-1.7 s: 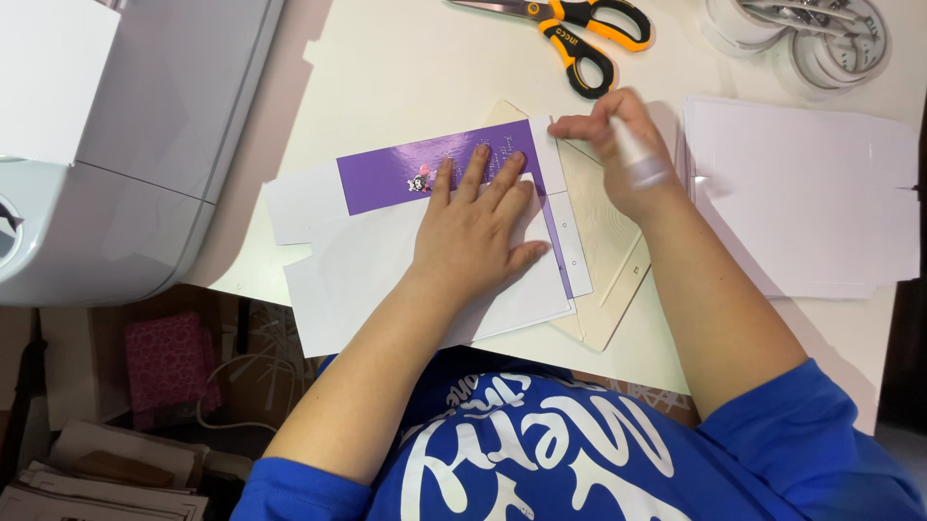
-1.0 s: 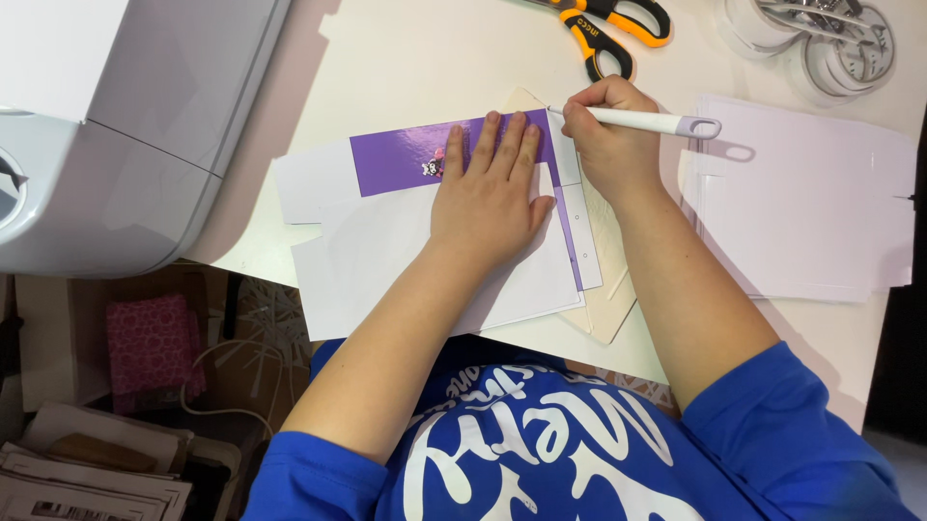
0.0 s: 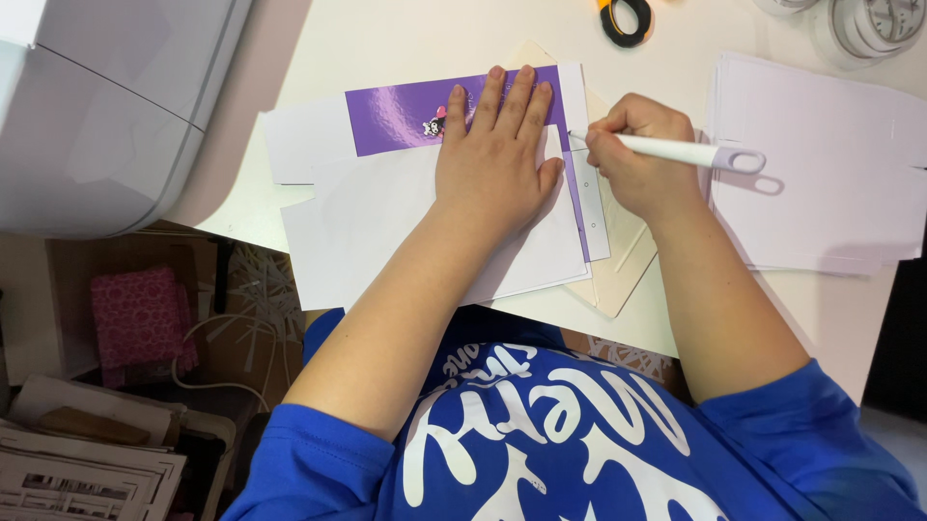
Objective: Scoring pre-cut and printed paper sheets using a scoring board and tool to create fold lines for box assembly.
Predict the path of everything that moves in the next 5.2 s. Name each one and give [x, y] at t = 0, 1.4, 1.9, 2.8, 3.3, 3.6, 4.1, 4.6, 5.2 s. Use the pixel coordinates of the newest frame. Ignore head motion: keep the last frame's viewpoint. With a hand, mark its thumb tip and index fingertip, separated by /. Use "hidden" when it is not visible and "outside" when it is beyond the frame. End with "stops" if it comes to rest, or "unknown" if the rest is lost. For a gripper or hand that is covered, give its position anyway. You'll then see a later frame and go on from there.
white Cricut scoring stylus: [669, 149] [653, 108] [637, 101] [693, 232] [618, 99] [623, 104] [621, 118] [695, 265] [616, 285]
left hand: [560, 158]/[544, 84] [563, 159]/[544, 85] [561, 158]/[544, 84] [560, 155]/[543, 83] [558, 155]/[538, 83] [560, 153]/[539, 83] [560, 154]/[541, 83] [556, 153]/[541, 88] [548, 346]/[537, 381]
right hand: [596, 136]/[598, 146] [584, 91]/[592, 82] [581, 88]/[583, 89] [618, 205]/[626, 205] [567, 78]/[571, 72] [568, 82]/[573, 78] [574, 99]/[572, 96] [615, 262]/[618, 274] [556, 249]/[564, 242]

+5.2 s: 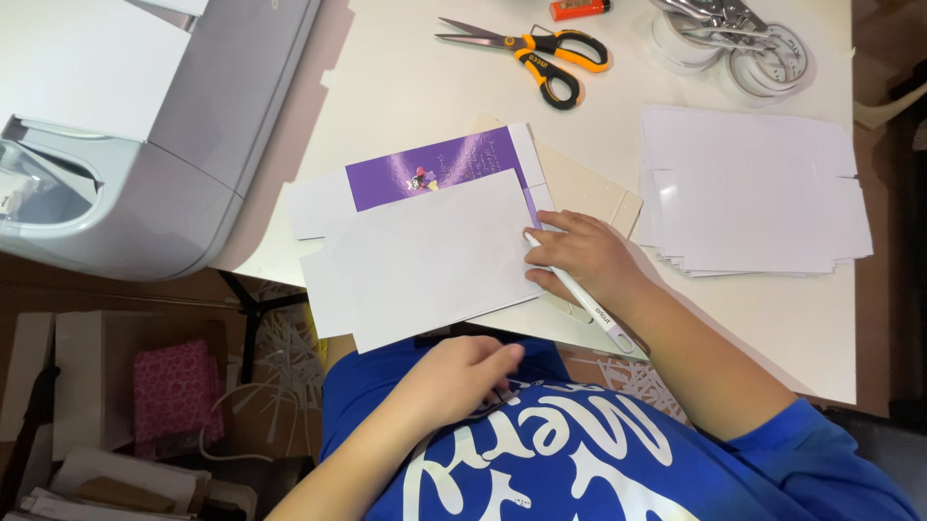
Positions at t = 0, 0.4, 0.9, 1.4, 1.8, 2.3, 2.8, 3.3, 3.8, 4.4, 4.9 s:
white Cricut scoring stylus: [582, 297] [574, 296] [569, 308] [566, 322] [663, 214] [627, 157] [603, 183] [602, 181] [603, 181] [589, 180] [577, 176]
purple printed box sheet: [427, 213] [431, 207] [442, 209] [468, 180] [519, 226] [501, 247] [483, 249] [481, 249] [483, 249] [480, 253] [464, 232]
plain white cut sheet: [423, 260] [426, 258] [429, 251] [430, 205] [477, 214] [492, 206] [477, 203] [476, 204] [451, 213] [433, 220] [421, 189]
left hand: [518, 346]/[516, 382] [481, 320]/[492, 333] [451, 329]/[459, 319] [460, 244]/[375, 235] [430, 239]/[430, 190] [428, 184]/[470, 130] [510, 144]/[500, 122] [505, 135]/[515, 128] [483, 140]/[489, 132] [506, 188]/[498, 154] [515, 194]/[498, 146]
right hand: [527, 271]/[533, 265] [523, 274]/[533, 263] [519, 281]/[529, 266] [517, 296]/[517, 281] [605, 171]/[600, 158] [573, 145]/[592, 126] [579, 148]/[585, 142] [577, 150]/[584, 141] [578, 149]/[585, 142] [570, 157]/[580, 145] [574, 143]/[573, 142]

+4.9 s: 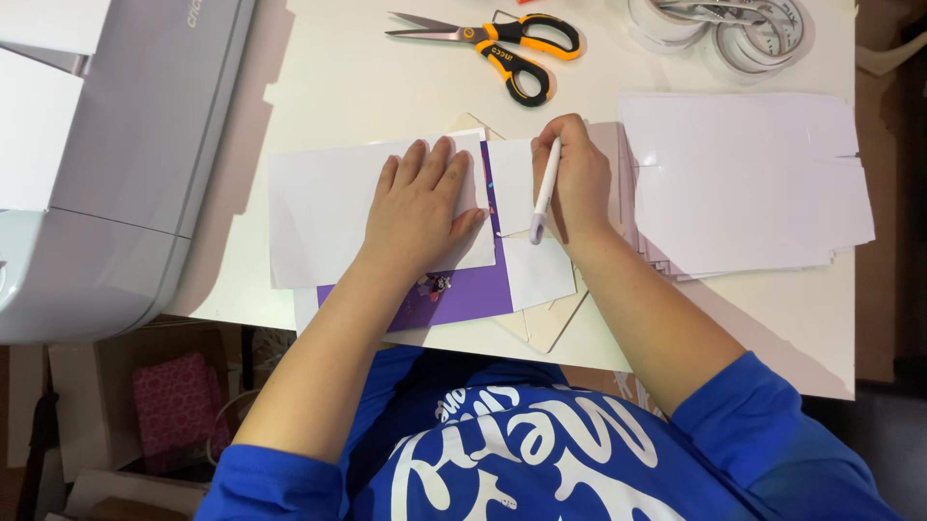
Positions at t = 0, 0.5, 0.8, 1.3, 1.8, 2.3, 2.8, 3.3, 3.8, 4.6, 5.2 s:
white Cricut scoring stylus: [547, 185] [528, 188] [533, 181] [527, 176] [526, 179] [532, 170] [533, 172] [533, 172] [591, 258] [583, 279] [590, 282]
purple printed box sheet: [432, 253] [439, 273] [436, 271] [430, 267] [426, 266] [431, 266] [432, 266] [432, 267] [429, 265] [417, 272] [416, 274]
plain white cut sheet: [381, 211] [377, 245] [375, 238] [374, 242] [371, 236] [373, 238] [372, 238] [374, 239] [370, 238] [360, 243] [359, 242]
left hand: [482, 209]/[461, 156] [471, 226]/[438, 176] [472, 217]/[438, 171] [469, 212]/[433, 169] [466, 212]/[432, 167] [466, 213]/[432, 163] [467, 213]/[434, 164] [468, 213]/[434, 164] [467, 206]/[434, 165] [463, 214]/[428, 163] [460, 212]/[427, 163]
right hand: [543, 149]/[541, 150] [510, 152]/[516, 151] [514, 147]/[516, 147] [515, 150]/[520, 140] [511, 151]/[516, 147] [509, 142]/[523, 138] [512, 144]/[527, 139] [515, 144]/[527, 141] [553, 276]/[561, 222] [548, 286]/[555, 244] [546, 271]/[574, 238]

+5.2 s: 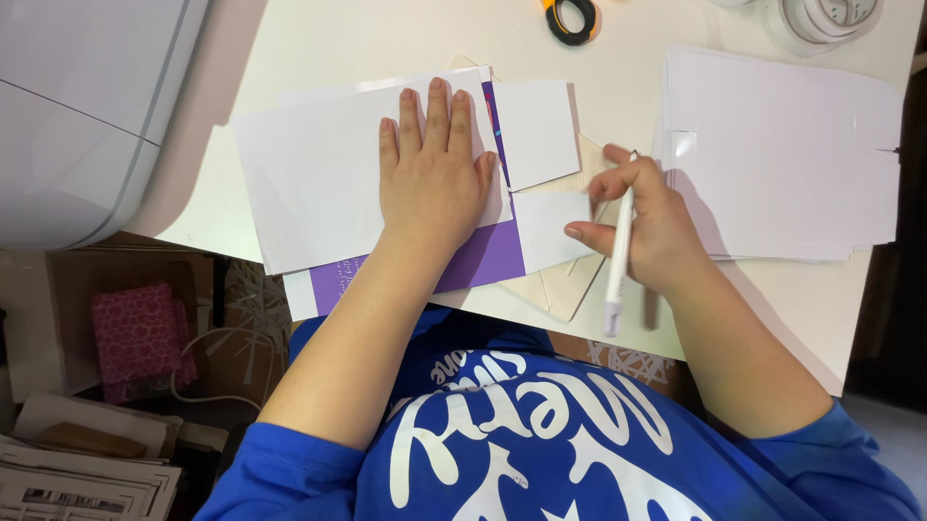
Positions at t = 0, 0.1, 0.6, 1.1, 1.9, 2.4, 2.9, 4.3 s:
white Cricut scoring stylus: [621, 246] [626, 249] [624, 248] [621, 245] [612, 242] [563, 134] [560, 140] [554, 129]
purple printed box sheet: [432, 217] [433, 217] [437, 218] [443, 218] stops
plain white cut sheet: [371, 174] [371, 173] [375, 183] [379, 188] [379, 189] [385, 197] [383, 205] [378, 204]
left hand: [487, 154]/[458, 92] [489, 156]/[457, 94] [489, 158]/[453, 97] [491, 161]/[451, 99] [506, 170]/[454, 98] [513, 179]/[461, 113] [509, 185]/[459, 112] [498, 155]/[458, 92]
right hand: [574, 230]/[613, 196] [575, 231]/[605, 202] [580, 225]/[607, 201] [583, 224]/[607, 200] [583, 224]/[603, 198] [552, 89]/[577, 84] [549, 99]/[575, 97] [544, 93]/[568, 94]

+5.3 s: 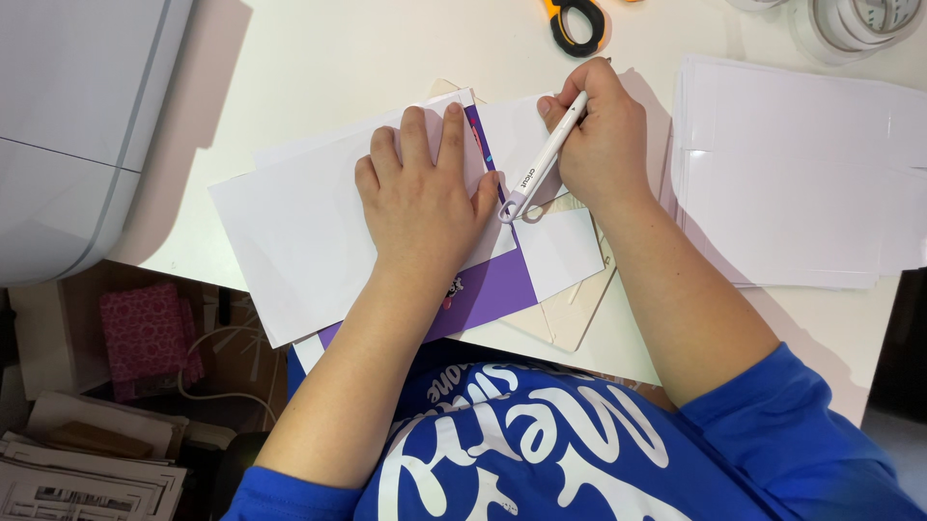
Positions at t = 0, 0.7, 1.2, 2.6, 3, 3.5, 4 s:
white Cricut scoring stylus: [552, 146] [603, 242] [619, 267] [557, 138] [556, 138] [560, 140] [557, 146]
left hand: [489, 172]/[449, 108] [469, 165]/[454, 105] [475, 165]/[458, 104] [490, 181]/[455, 107] [494, 173]/[454, 106] [496, 178]/[462, 107] [496, 182]/[464, 109]
right hand: [547, 103]/[568, 110] [568, 210]/[599, 194] [570, 253]/[615, 222] [558, 100]/[583, 102] [559, 106]/[580, 105] [565, 106]/[585, 106] [553, 113]/[584, 114]

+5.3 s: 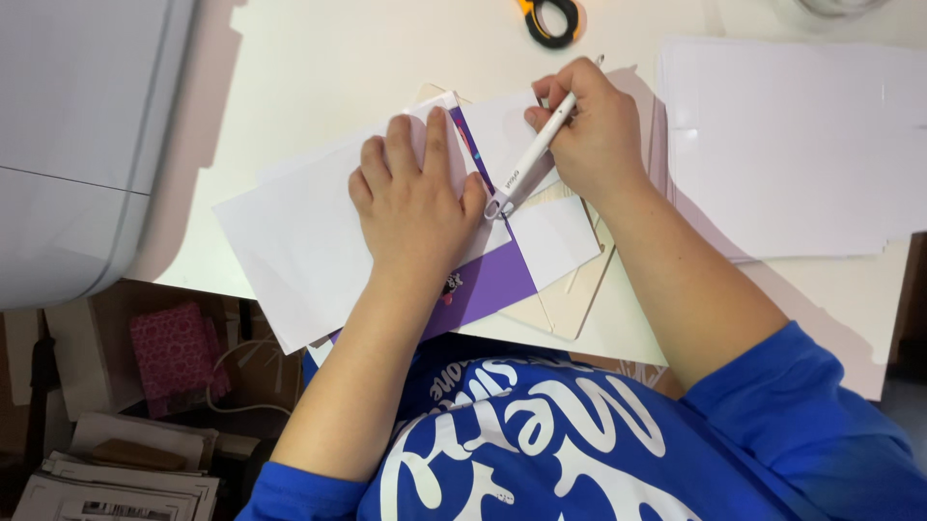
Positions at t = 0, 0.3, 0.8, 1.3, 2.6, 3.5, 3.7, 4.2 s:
white Cricut scoring stylus: [540, 142] [535, 140] [537, 146] [536, 146] [604, 198] [592, 100] [560, 102] [559, 121]
left hand: [472, 180]/[432, 113] [469, 178]/[433, 112] [467, 181]/[432, 113] [465, 180]/[431, 114] [457, 175]/[427, 109] [462, 179]/[435, 110] [469, 183]/[444, 115] [481, 184]/[455, 118]
right hand: [533, 117]/[554, 109] [526, 119]/[545, 102] [530, 124]/[551, 106] [529, 124]/[549, 106] [582, 158]/[602, 145] [492, 95]/[507, 92] [472, 102]/[493, 111] [489, 118]/[506, 129]

